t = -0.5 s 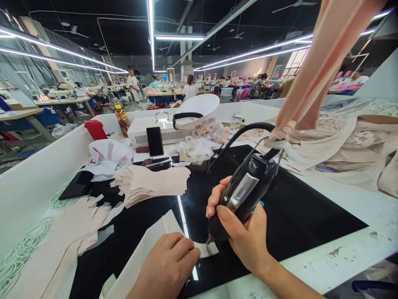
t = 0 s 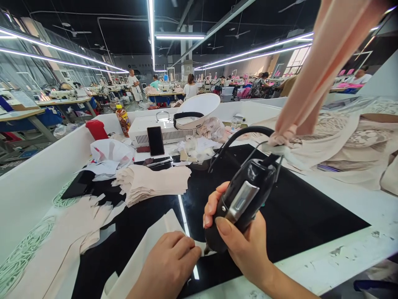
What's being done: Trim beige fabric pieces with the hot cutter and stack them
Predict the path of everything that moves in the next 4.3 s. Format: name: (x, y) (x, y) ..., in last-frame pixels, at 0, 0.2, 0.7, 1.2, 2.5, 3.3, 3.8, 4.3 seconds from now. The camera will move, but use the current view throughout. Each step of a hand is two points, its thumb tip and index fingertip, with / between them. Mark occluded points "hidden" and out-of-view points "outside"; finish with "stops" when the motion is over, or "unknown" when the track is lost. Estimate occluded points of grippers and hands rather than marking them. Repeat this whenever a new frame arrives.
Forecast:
black handheld hot cutter: (241, 200) (241, 202) (252, 200) (251, 192) (227, 177) (210, 184) (210, 183) (219, 179)
beige fabric piece: (150, 256) (150, 256) (150, 256) (160, 250) (176, 256) (173, 258) stops
left hand: (194, 249)/(201, 253) (194, 250)/(201, 254) (195, 253)/(200, 253) (191, 249)/(195, 248) (197, 259)/(196, 228) (189, 258)/(204, 209) (189, 258)/(205, 219) (190, 261)/(193, 231)
right hand: (218, 211)/(221, 197) (215, 210)/(218, 201) (228, 211)/(230, 192) (223, 199)/(230, 186) (205, 184)/(213, 177) (190, 194)/(199, 184) (190, 194)/(200, 185) (198, 186)/(208, 180)

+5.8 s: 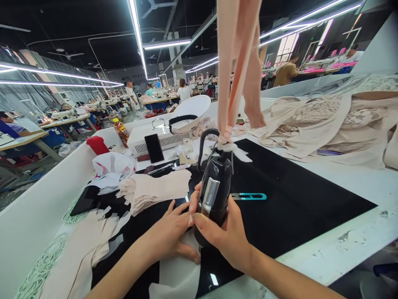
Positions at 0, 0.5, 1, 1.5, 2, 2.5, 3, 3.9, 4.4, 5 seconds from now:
black handheld hot cutter: (214, 195) (222, 190) (227, 188) (229, 197) (236, 200) (202, 176) (197, 176) (203, 181) (201, 186) (214, 182)
beige fabric piece: (178, 270) (180, 273) (185, 256) (183, 266) (188, 268) (186, 260) (186, 261) (187, 263) (188, 265) (189, 266)
left hand: (200, 266)/(210, 214) (195, 265)/(199, 230) (187, 264)/(197, 270) (185, 240)/(194, 237) (189, 240)/(195, 237) (184, 241)/(193, 237) (183, 240)/(192, 238) (181, 243)/(190, 243) (179, 246)/(191, 243) (191, 250)/(198, 251)
right hand: (186, 211)/(198, 198) (194, 203)/(205, 193) (203, 199)/(209, 186) (208, 211)/(210, 192) (216, 211)/(215, 194) (181, 183)/(191, 173) (175, 186)/(185, 177) (182, 191)/(191, 182) (180, 192)/(189, 186) (190, 193)/(199, 187)

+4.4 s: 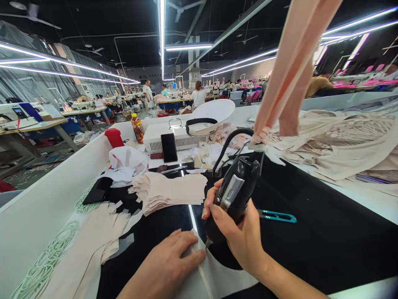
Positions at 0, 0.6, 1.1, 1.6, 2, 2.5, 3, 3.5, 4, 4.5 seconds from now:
black handheld hot cutter: (233, 197) (252, 196) (246, 205) (278, 204) (307, 222) (311, 224) (293, 224) (280, 218) (265, 214) (259, 212)
beige fabric piece: (200, 281) (203, 283) (204, 287) (204, 286) (186, 275) (186, 275) (186, 275) (185, 275) (181, 274) (180, 275)
left hand: (191, 257)/(204, 256) (205, 265)/(212, 267) (203, 267)/(213, 269) (205, 271)/(214, 270) (228, 281)/(228, 279) (226, 285)/(227, 279) (221, 283)/(228, 281) (218, 282)/(227, 277) (213, 279)/(227, 273) (210, 280)/(226, 273)
right hand: (208, 200)/(215, 195) (223, 204)/(228, 198) (214, 212)/(223, 204) (245, 212)/(245, 197) (261, 227)/(267, 214) (261, 227)/(268, 219) (247, 234)/(261, 226) (235, 226)/(256, 222) (228, 224)/(242, 216) (221, 220)/(236, 212)

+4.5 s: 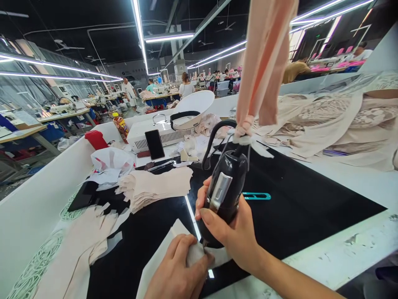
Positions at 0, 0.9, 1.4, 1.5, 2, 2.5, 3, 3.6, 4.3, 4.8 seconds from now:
black handheld hot cutter: (224, 194) (222, 188) (243, 181) (243, 172) (231, 167) stops
beige fabric piece: (168, 262) (170, 263) (192, 266) (193, 264) (171, 235) (161, 186) (162, 184) (157, 186) stops
beige fabric piece: hidden hidden hidden hidden hidden hidden hidden (67, 295) outside outside
left hand: (197, 262)/(211, 254) (200, 263)/(213, 255) (194, 239)/(201, 237) (197, 236)/(200, 240) (164, 192)/(170, 189) (140, 166)/(141, 166) (144, 181)/(142, 180) (77, 247)/(82, 252) (77, 294)/(85, 297) outside
right hand: (194, 207)/(209, 197) (196, 199)/(205, 189) (218, 186)/(225, 173) (230, 183)/(242, 161) (180, 245)/(171, 232) (181, 175)/(180, 175) (184, 175)/(180, 168) (177, 200)/(172, 196) outside outside

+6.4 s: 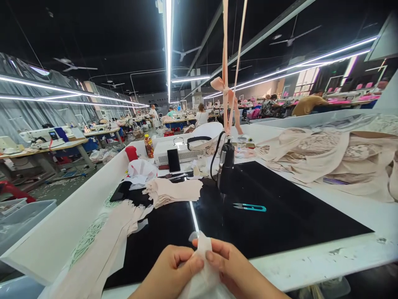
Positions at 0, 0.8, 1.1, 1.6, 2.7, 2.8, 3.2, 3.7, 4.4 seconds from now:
black handheld hot cutter: (226, 167) (226, 167) (226, 167) (226, 167) (226, 167) (226, 167) (220, 166) (204, 184) (205, 185)
beige fabric piece: (204, 278) (175, 248) (170, 248) (170, 243) (168, 243) (168, 243) (168, 243) (168, 245) (167, 241)
left hand: (209, 256)/(192, 280) (158, 228)/(164, 230) (192, 247)/(195, 241) (191, 246)/(194, 241) (188, 244)/(196, 237) (189, 244)/(195, 236) (189, 243)/(195, 236) (188, 244)/(195, 236) (190, 241)/(196, 234)
right hand: (207, 254)/(193, 250) (198, 215)/(200, 218) (204, 211)/(196, 206) (204, 214)/(204, 218) (232, 208)/(226, 206) (236, 196)/(251, 182) (212, 175)/(224, 170) (209, 202)/(213, 189) (208, 205)/(212, 191)

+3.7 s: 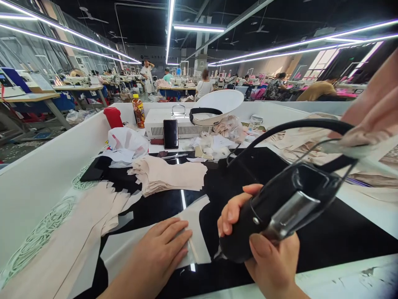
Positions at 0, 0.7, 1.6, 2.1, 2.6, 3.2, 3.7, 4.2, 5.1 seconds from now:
black handheld hot cutter: (279, 212) (280, 214) (281, 214) (278, 212) (277, 212) (274, 214) (277, 196) (296, 185) (292, 184)
left hand: (185, 247)/(193, 234) (190, 249)/(196, 235) (207, 274)/(209, 255) (207, 271)/(210, 255) (208, 273)/(211, 256) (207, 272)/(211, 255) (204, 273)/(207, 259) unknown
right hand: (250, 226)/(248, 195) (248, 233)/(246, 197) (249, 236)/(247, 198) (249, 229)/(247, 196) (246, 227)/(245, 198) (239, 227)/(242, 198) (229, 209)/(242, 194) (247, 185)/(257, 182) (242, 191)/(255, 187)

